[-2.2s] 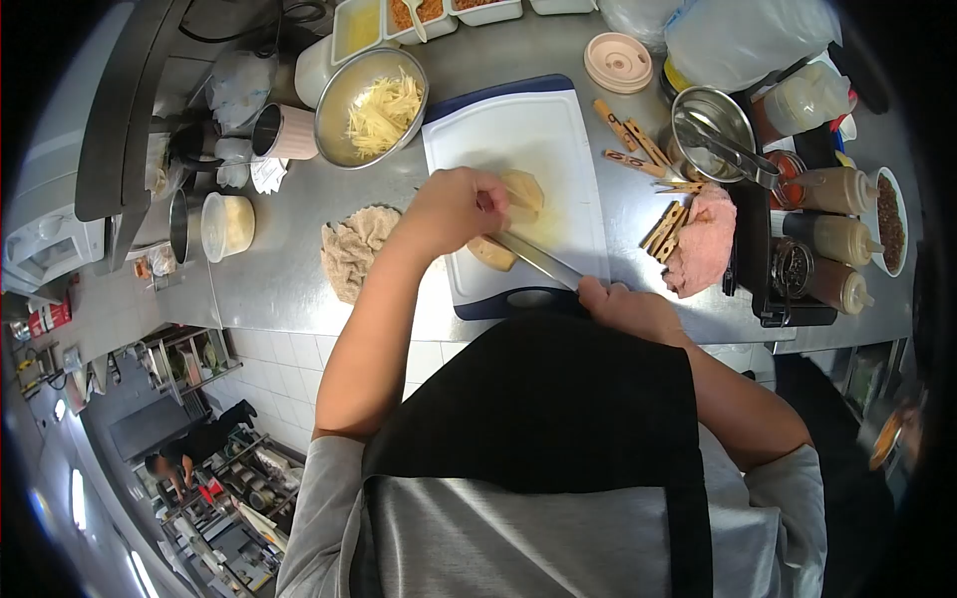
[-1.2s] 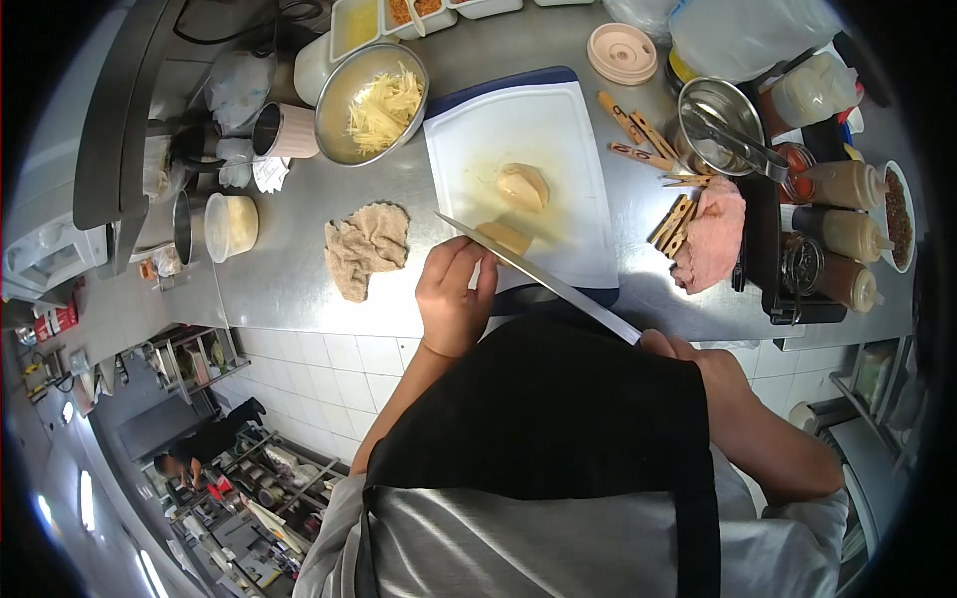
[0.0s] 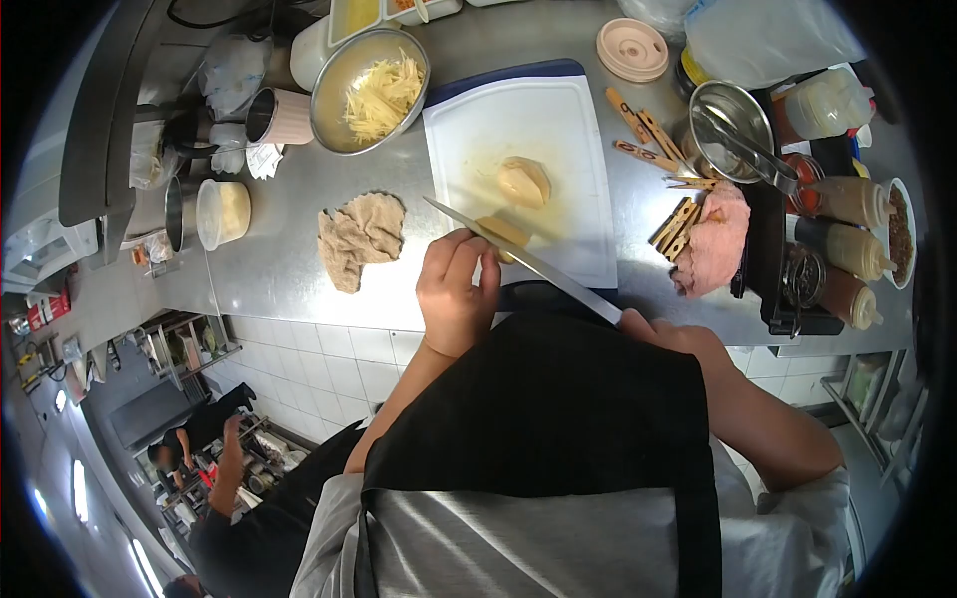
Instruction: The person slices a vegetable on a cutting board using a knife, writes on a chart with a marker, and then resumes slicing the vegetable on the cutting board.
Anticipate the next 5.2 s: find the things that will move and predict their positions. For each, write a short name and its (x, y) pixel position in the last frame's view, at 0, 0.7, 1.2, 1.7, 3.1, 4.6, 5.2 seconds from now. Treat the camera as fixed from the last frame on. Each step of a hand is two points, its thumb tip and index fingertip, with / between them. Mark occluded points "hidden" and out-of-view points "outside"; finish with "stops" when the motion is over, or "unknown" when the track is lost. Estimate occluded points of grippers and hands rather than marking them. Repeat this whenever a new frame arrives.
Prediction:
long knife with orange handle: (544, 271) (526, 244) (526, 244) (523, 227) (535, 265) (523, 229) (544, 280)
left hand: (487, 250)/(485, 240) (490, 199)/(479, 188) (500, 211)/(495, 199) (461, 204)/(452, 198) (483, 248)/(484, 241) (461, 178)/(451, 161) (483, 253)/(480, 249)
right hand: (631, 368)/(634, 333) (584, 308)/(596, 283) (581, 304)/(595, 287) (605, 304)/(611, 282) (623, 361)/(626, 329) (589, 284)/(587, 267) (638, 376)/(645, 349)

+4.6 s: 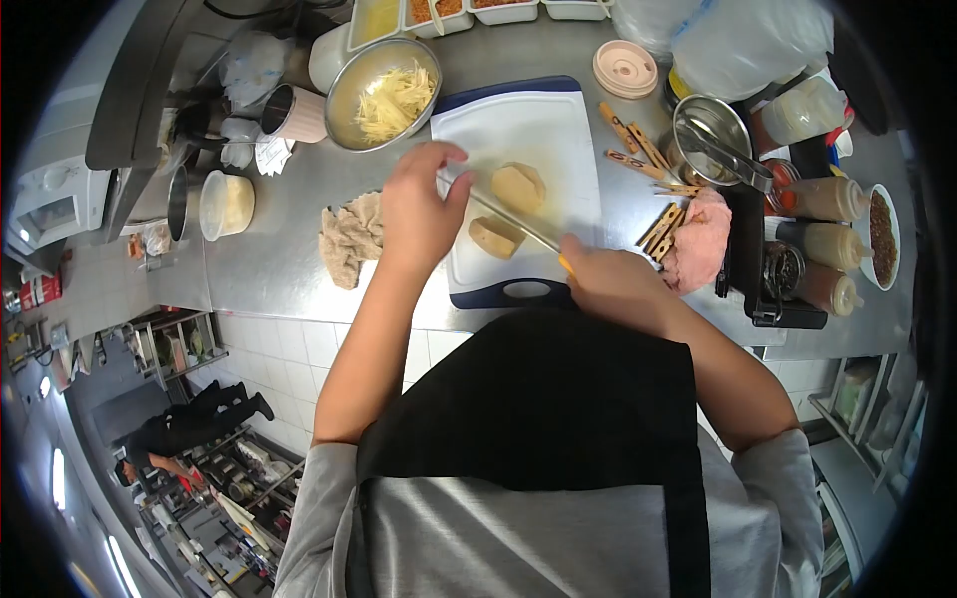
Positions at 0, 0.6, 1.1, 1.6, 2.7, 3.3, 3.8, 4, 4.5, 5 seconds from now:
long knife with orange handle: (520, 226) (539, 271) (546, 273) (526, 254) (509, 232) (518, 231) (542, 272) (547, 272) (532, 258) (511, 237)
left hand: (466, 174)/(459, 158) (483, 246)/(480, 240) (482, 243)/(480, 236) (484, 241)/(483, 233) (495, 200)/(476, 171) (485, 241)/(481, 234) stops
right hand: (580, 278)/(579, 262) (628, 362)/(634, 336) (639, 369)/(643, 339) (612, 338)/(616, 313) (566, 279)/(571, 264) (605, 305)/(608, 283) (635, 362)/(641, 336) (643, 367)/(648, 338) (621, 349)/(625, 320) (577, 301)/(582, 280)

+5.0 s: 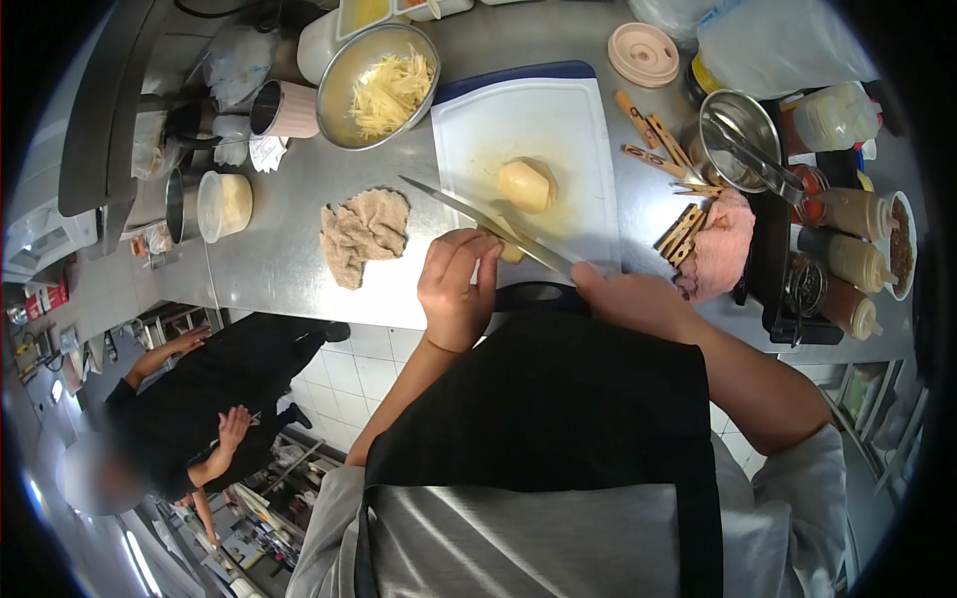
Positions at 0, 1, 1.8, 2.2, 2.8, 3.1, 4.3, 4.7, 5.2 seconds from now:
long knife with orange handle: (520, 242) (530, 238) (558, 286) (557, 285) (529, 259) (518, 236) (527, 257) (552, 284) (550, 279)
left hand: (491, 248)/(490, 243) (473, 212)/(458, 210) (490, 254)/(486, 247) stops
right hand: (591, 312)/(596, 289) (597, 298)/(599, 280) (651, 392)/(658, 360) (653, 388)/(658, 356) (607, 341)/(614, 313) (587, 303)/(591, 279) (613, 331)/(619, 307) (644, 383)/(653, 357) (640, 379)/(649, 350)

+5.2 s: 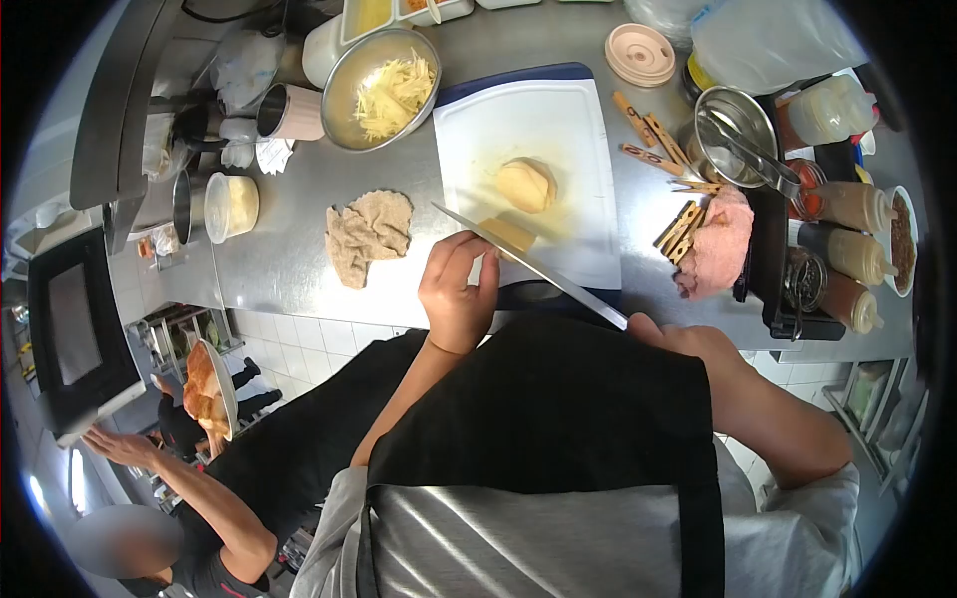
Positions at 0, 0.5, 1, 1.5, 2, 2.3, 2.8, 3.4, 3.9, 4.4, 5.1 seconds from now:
long knife with orange handle: (549, 275) (521, 250) (502, 230) (507, 234) (512, 221) (529, 264) (543, 272) (528, 258) (525, 257) (544, 270) (516, 250)
left hand: (492, 249)/(485, 245) (492, 247)/(487, 242) (494, 248)/(491, 243) (499, 202)/(482, 174) (471, 220)/(463, 208) (488, 253)/(483, 245) stops
right hand: (638, 374)/(647, 345) (598, 322)/(606, 303) (567, 280)/(565, 262) (577, 280)/(567, 264) (588, 284)/(586, 262) (617, 344)/(623, 321) (639, 368)/(645, 341) (617, 343)/(624, 314) (617, 341)/(621, 310) (646, 366)/(653, 335) (604, 327)/(601, 302)

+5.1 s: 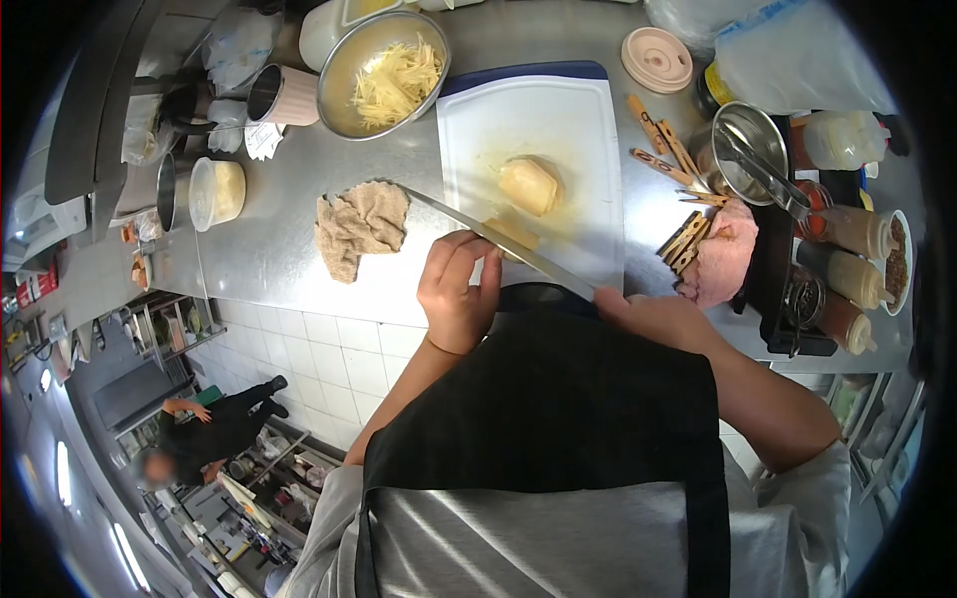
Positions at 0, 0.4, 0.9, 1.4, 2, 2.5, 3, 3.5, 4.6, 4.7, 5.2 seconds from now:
long knife with orange handle: (522, 253) (506, 229) (521, 230) (536, 217) (551, 222) (529, 266) (544, 286) (531, 273) (615, 218) (634, 221) (635, 210)
peeled pale yellow vegetable chunk: (510, 238) (512, 250) (485, 270) (485, 270) (490, 242) (498, 261) (500, 258) (498, 258) hidden hidden (475, 259)
left hand: (493, 249)/(488, 244) (496, 248)/(494, 244) (508, 207)/(492, 193) (449, 278)/(434, 254) (497, 256)/(482, 232) (494, 255)/(474, 249) (504, 263)/(481, 252) (495, 258)/(476, 252) (519, 244)/(508, 237) (512, 231)/(505, 227) (475, 145)/(456, 142)
right hand: (609, 337)/(606, 311) (579, 296)/(578, 277) (584, 283)/(578, 263) (602, 299)/(604, 275) (610, 322)/(622, 293) (605, 347)/(611, 321) (629, 395)/(641, 364) (610, 375)/(618, 342) (653, 339)/(671, 309) (664, 346)/(682, 314) (664, 337)/(681, 295)

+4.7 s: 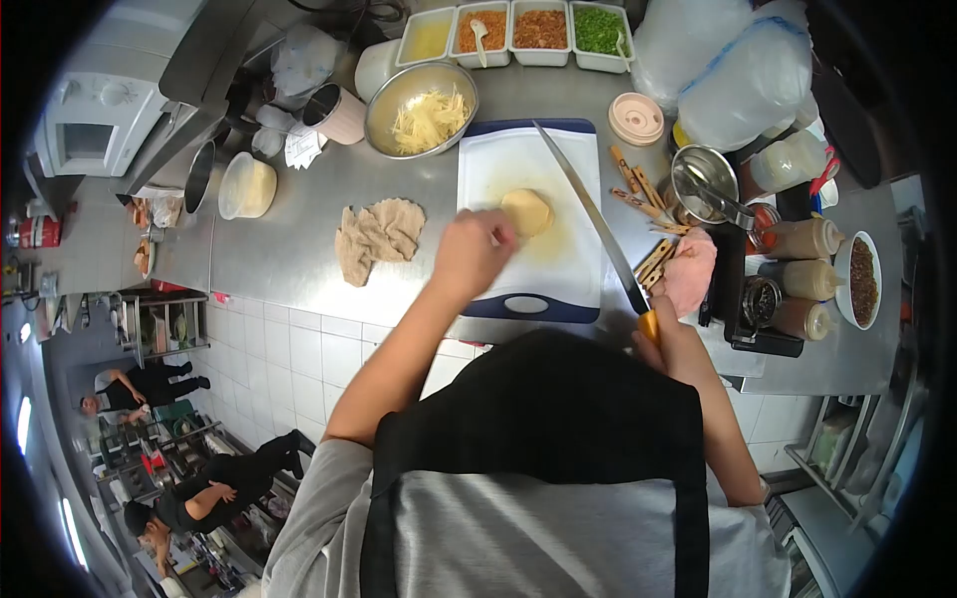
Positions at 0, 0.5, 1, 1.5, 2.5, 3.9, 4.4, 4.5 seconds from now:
long knife with orange handle: (610, 244) (611, 236) (582, 193) (590, 212) stops
white bowl of brown chili flakes: (860, 280) (860, 280) (860, 280) (860, 280) (877, 251) (883, 216) stops
left hand: (510, 241)/(506, 237) (489, 172)/(475, 167) (510, 290)/(466, 248) (488, 295)/(450, 264) (644, 322)/(614, 310) (558, 298)/(507, 287) unknown
right hand: (635, 337)/(649, 309) (635, 332)/(648, 295) (603, 278)/(606, 235) (691, 425)/(690, 408) (871, 273)/(863, 259) (835, 176)/(836, 166) stops

